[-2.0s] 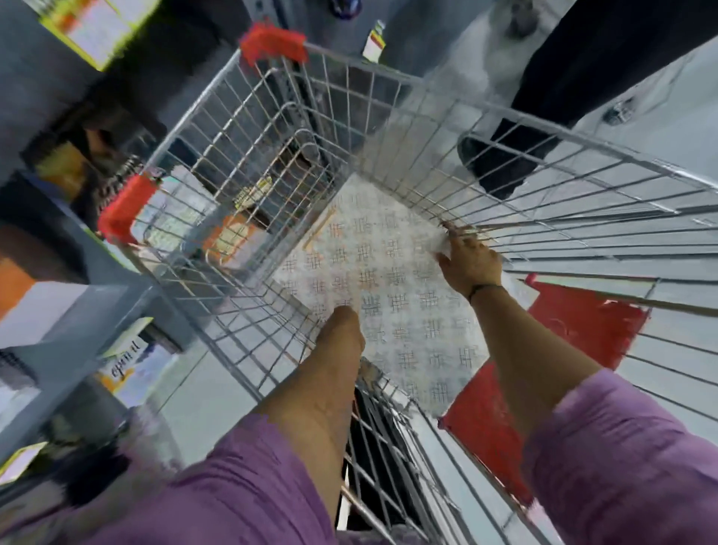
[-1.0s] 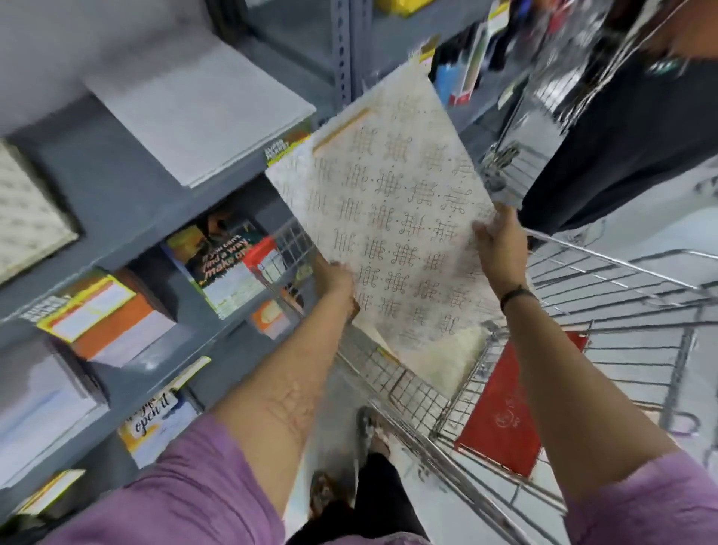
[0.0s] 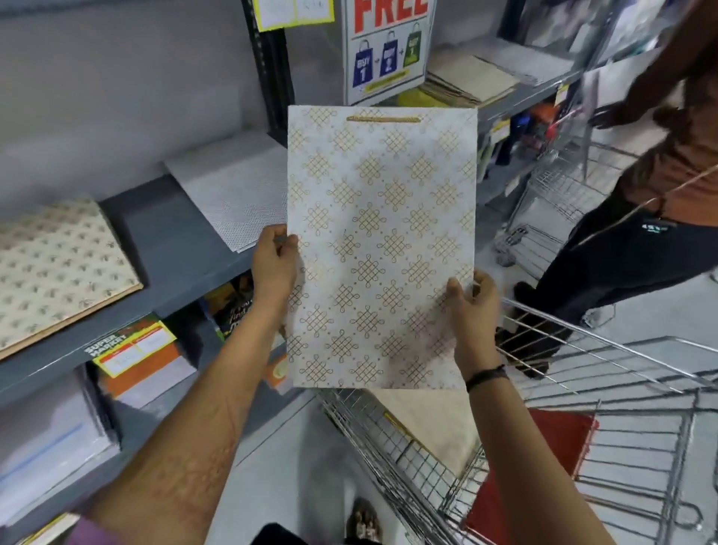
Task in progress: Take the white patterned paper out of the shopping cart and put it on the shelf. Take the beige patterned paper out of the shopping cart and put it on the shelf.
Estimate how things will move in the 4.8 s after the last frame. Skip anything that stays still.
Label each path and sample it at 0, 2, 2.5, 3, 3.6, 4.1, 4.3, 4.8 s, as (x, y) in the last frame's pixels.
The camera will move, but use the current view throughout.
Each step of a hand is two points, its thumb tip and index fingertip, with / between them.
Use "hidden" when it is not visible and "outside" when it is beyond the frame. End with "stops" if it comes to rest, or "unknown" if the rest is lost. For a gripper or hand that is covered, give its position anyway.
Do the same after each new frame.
white paper bag with gold knot pattern: (381, 247) (257, 185) stops
beige paper bag with gold motifs: (435, 421) (435, 421) (421, 403) (400, 390) (395, 291) (398, 275) (388, 274) (194, 257)
right hand: (454, 277)/(462, 270) (444, 350)/(443, 343) (443, 390)/(458, 377) (421, 384)/(439, 378) (450, 302)/(451, 304) (450, 301)/(454, 298) (442, 301)/(443, 297) (248, 270)/(231, 256)

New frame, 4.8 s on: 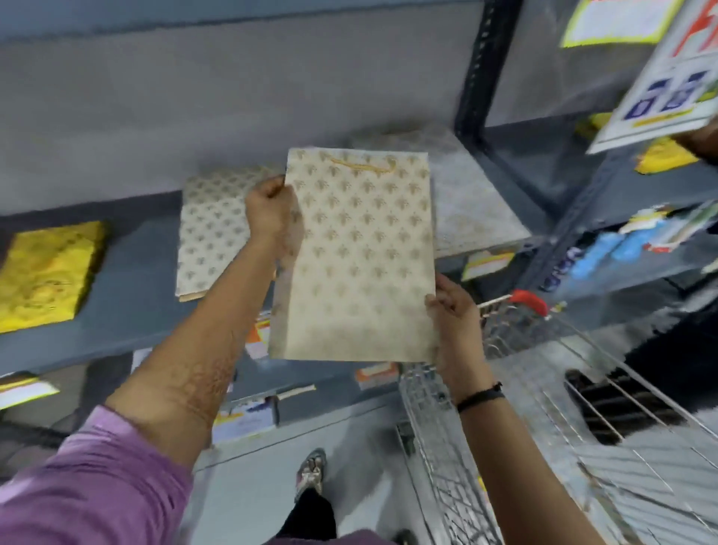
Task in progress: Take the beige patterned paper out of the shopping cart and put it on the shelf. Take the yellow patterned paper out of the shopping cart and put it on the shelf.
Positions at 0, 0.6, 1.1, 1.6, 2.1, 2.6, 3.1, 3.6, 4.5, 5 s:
beige paper bag with gold motifs: (357, 254) (249, 218) (265, 227) stops
small yellow floral paper bag: (571, 544) (571, 544) (571, 544) (571, 544) (538, 499) (537, 486) (571, 411) (578, 402) (50, 275) outside
left hand: (289, 195)/(302, 191) (190, 186)/(187, 179) (274, 193)/(271, 176) (538, 437)/(534, 441) (500, 487)/(483, 474) (490, 449)/(489, 441) (520, 345)/(533, 337) (534, 294)/(539, 284) (36, 298)/(37, 269) outside
right hand: (426, 300)/(413, 279) (308, 228)/(291, 218) (399, 246)/(400, 233) (599, 502)/(595, 493) (544, 512)/(568, 514) (550, 519)/(563, 523) (572, 471)/(575, 468) (576, 477)/(580, 462) (153, 320)/(146, 308) (46, 319)/(58, 300)

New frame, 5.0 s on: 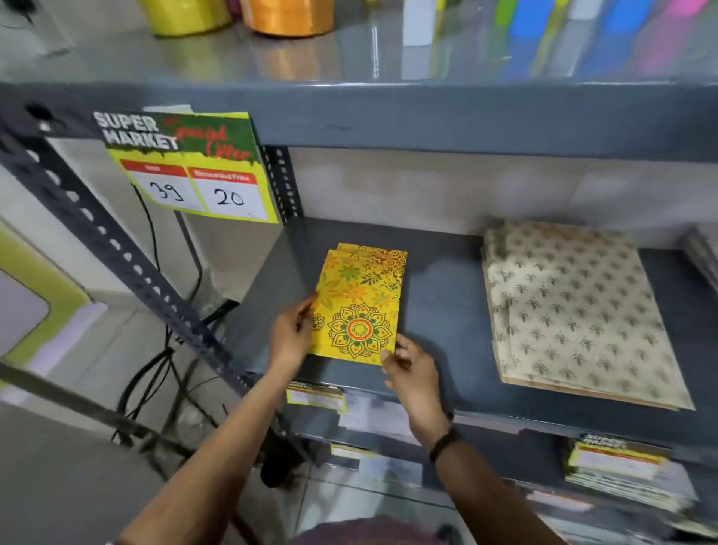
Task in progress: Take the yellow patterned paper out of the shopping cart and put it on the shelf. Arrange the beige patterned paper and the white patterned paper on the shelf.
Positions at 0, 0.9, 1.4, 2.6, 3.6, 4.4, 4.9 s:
beige paper bag with gold motifs: (586, 309) (586, 309) (586, 309) (586, 309) (571, 305) stops
small yellow floral paper bag: (358, 306) (360, 297) (361, 291) (361, 292) (384, 294) stops
left hand: (307, 314)/(316, 295) (328, 347)/(318, 303) (327, 341)/(318, 307) (329, 337)/(314, 314) (542, 379)/(515, 328) (528, 386)/(506, 353) (529, 390)/(509, 357)
right hand: (384, 352)/(387, 332) (374, 353)/(388, 321) (380, 343)/(385, 325) (378, 342)/(388, 339) (641, 393)/(659, 355) (647, 399)/(657, 356) (644, 400)/(655, 359)

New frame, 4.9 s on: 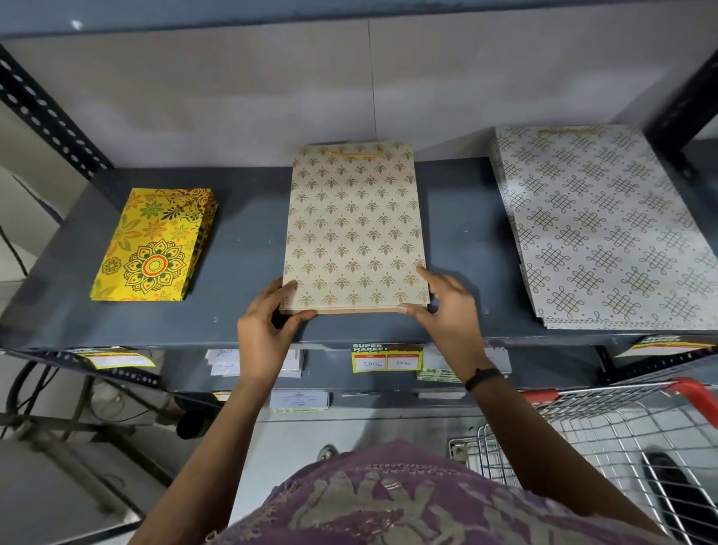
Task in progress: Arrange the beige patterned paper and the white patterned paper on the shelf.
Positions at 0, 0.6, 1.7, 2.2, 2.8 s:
left hand: (309, 314)/(293, 286) (312, 317)/(293, 287) (580, 327)/(529, 260) (578, 323)/(540, 268) (572, 315)/(548, 272)
right hand: (400, 305)/(419, 265) (399, 311)/(419, 266) (678, 283)/(710, 281) (693, 280)/outside (697, 284)/outside

